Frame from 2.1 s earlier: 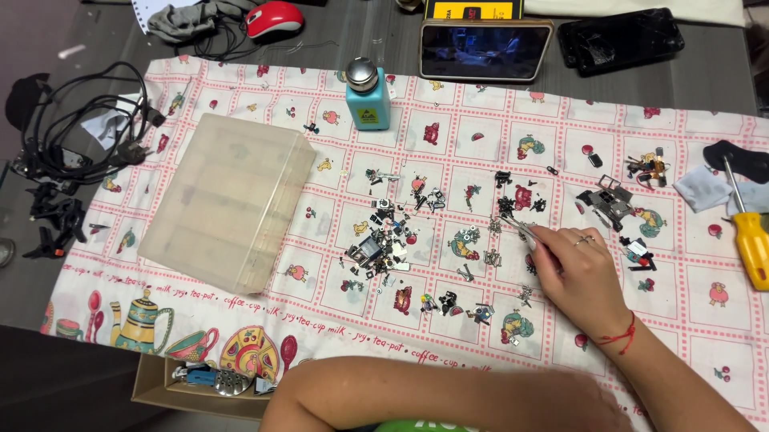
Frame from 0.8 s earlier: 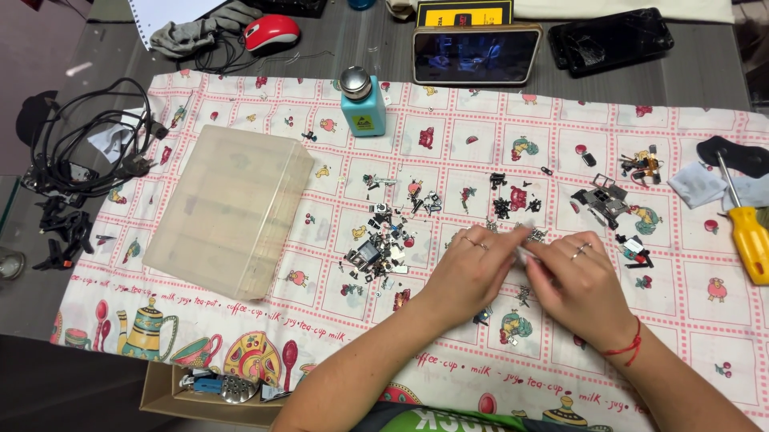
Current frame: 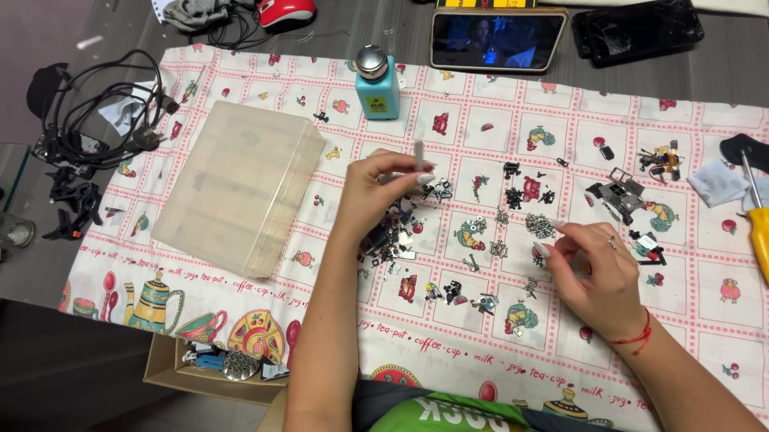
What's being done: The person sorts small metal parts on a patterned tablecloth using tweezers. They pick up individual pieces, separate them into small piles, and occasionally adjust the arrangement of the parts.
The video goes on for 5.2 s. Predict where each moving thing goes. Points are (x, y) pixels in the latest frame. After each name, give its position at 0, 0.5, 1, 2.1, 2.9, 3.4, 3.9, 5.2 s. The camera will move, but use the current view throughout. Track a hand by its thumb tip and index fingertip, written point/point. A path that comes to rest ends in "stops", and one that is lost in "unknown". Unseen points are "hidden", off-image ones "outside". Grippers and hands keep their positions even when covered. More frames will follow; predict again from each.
metal tweezers: (418, 168) (447, 183) (444, 185) (465, 191) (485, 205) (462, 175) (429, 170) (426, 184)
left hand: (427, 178)/(428, 164) (446, 191)/(451, 185) (441, 192)/(447, 186) (475, 198)/(465, 200) (493, 214)/(485, 207) (469, 192)/(467, 179) (436, 186)/(432, 178) (427, 198)/(424, 194)
right hand: (548, 248)/(561, 231) (547, 246)/(557, 228) (554, 240)/(563, 225) (559, 234)/(567, 218) (555, 233)/(561, 215) (553, 235)/(561, 220) stops

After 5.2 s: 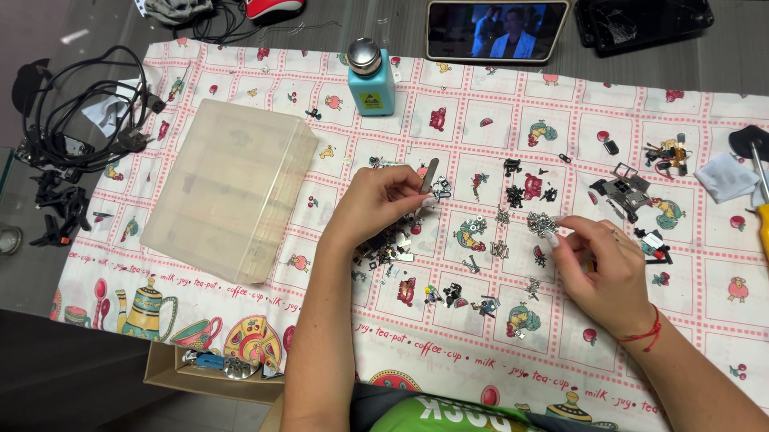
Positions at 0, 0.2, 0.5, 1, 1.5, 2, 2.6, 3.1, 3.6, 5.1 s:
metal tweezers: (425, 186) (426, 185) (424, 184) (438, 186) (438, 188) (440, 184) (444, 182) (483, 213) (479, 204) (456, 174)
left hand: (426, 201)/(423, 196) (426, 200)/(423, 196) (425, 199)/(420, 196) (438, 201)/(433, 197) (439, 202)/(431, 203) (441, 200)/(428, 200) (460, 195)/(447, 198) (488, 219)/(479, 219) (484, 212)/(476, 211) (473, 202)/(456, 183)

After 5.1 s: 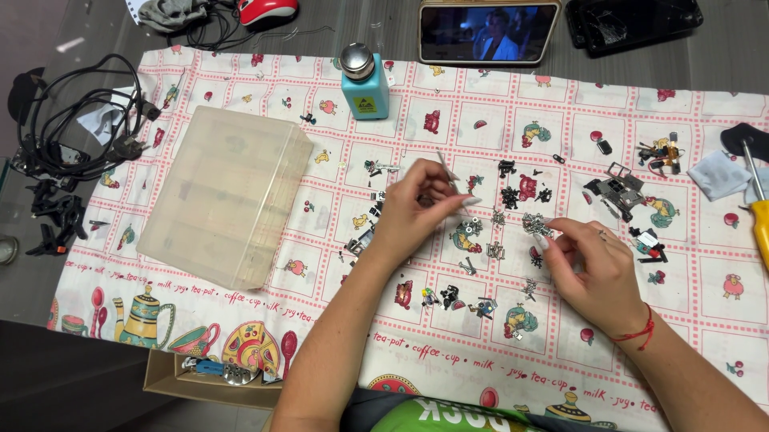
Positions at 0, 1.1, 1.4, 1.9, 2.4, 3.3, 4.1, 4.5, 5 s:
metal tweezers: (449, 175) (410, 185) (413, 186) (413, 187) (412, 186) (418, 185) (479, 210) (470, 202) (470, 198)
left hand: (467, 202)/(449, 184) (418, 203)/(407, 190) (418, 204)/(411, 192) (416, 203)/(410, 194) (419, 202)/(410, 193) (425, 200)/(410, 192) (490, 220)/(486, 213) (481, 212)/(476, 201) (484, 214)/(469, 199)

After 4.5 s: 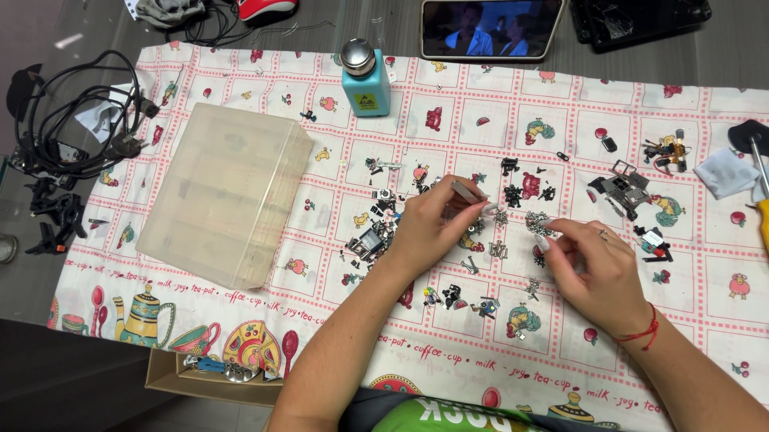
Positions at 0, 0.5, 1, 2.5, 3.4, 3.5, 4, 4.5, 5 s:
metal tweezers: (472, 198) (472, 194) (467, 191) (423, 191) (446, 193) (467, 202) (479, 210) (480, 206) (455, 185)
left hand: (483, 209)/(477, 198) (486, 211)/(471, 196) (485, 208)/(465, 196) (425, 203)/(424, 196) (465, 200)/(453, 199) (476, 208)/(470, 208) (488, 217)/(477, 216) (487, 215)/(480, 214) (465, 197)/(452, 200)

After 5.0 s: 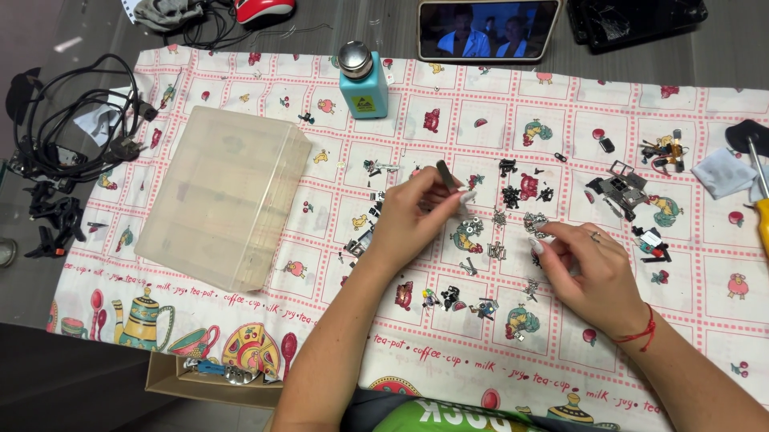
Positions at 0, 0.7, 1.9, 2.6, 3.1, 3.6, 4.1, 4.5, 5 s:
metal tweezers: (452, 185) (449, 183) (438, 182) (432, 181) (417, 177) (419, 177) (426, 182) (427, 182) (472, 207)
left hand: (461, 197)/(448, 200) (461, 195)/(458, 188) (446, 188)/(437, 194) (443, 187)/(434, 193) (426, 183)/(421, 185) (429, 184)/(422, 185) (434, 189)/(429, 191) (438, 188)/(429, 191) (480, 215)/(478, 212)

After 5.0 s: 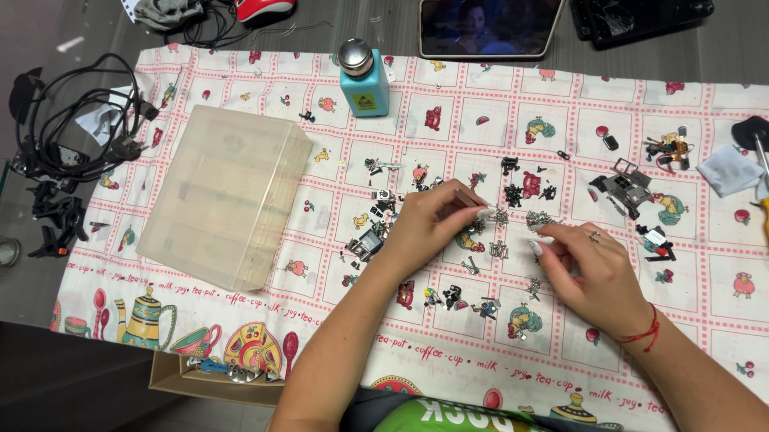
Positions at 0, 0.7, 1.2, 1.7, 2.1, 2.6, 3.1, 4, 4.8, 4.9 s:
metal tweezers: (473, 204) (471, 202) (469, 200) (461, 187) (458, 162) (480, 166) (471, 170) (473, 172) (469, 175) (465, 179)
left hand: (481, 212)/(479, 209) (479, 209)/(481, 205) (478, 208)/(478, 201) (464, 192)/(473, 182) (453, 180)/(461, 160) (446, 198)/(478, 164) (446, 191)/(465, 171) (447, 192)/(464, 176) (440, 189)/(460, 179) (438, 189)/(458, 180)
right hand: (544, 249)/(539, 232) (527, 258)/(521, 229) (519, 263)/(511, 232) (529, 253)/(532, 218) (539, 245)/(541, 215) (566, 230)/(572, 216) (563, 231)/(565, 212) (556, 235)/(559, 213) stops

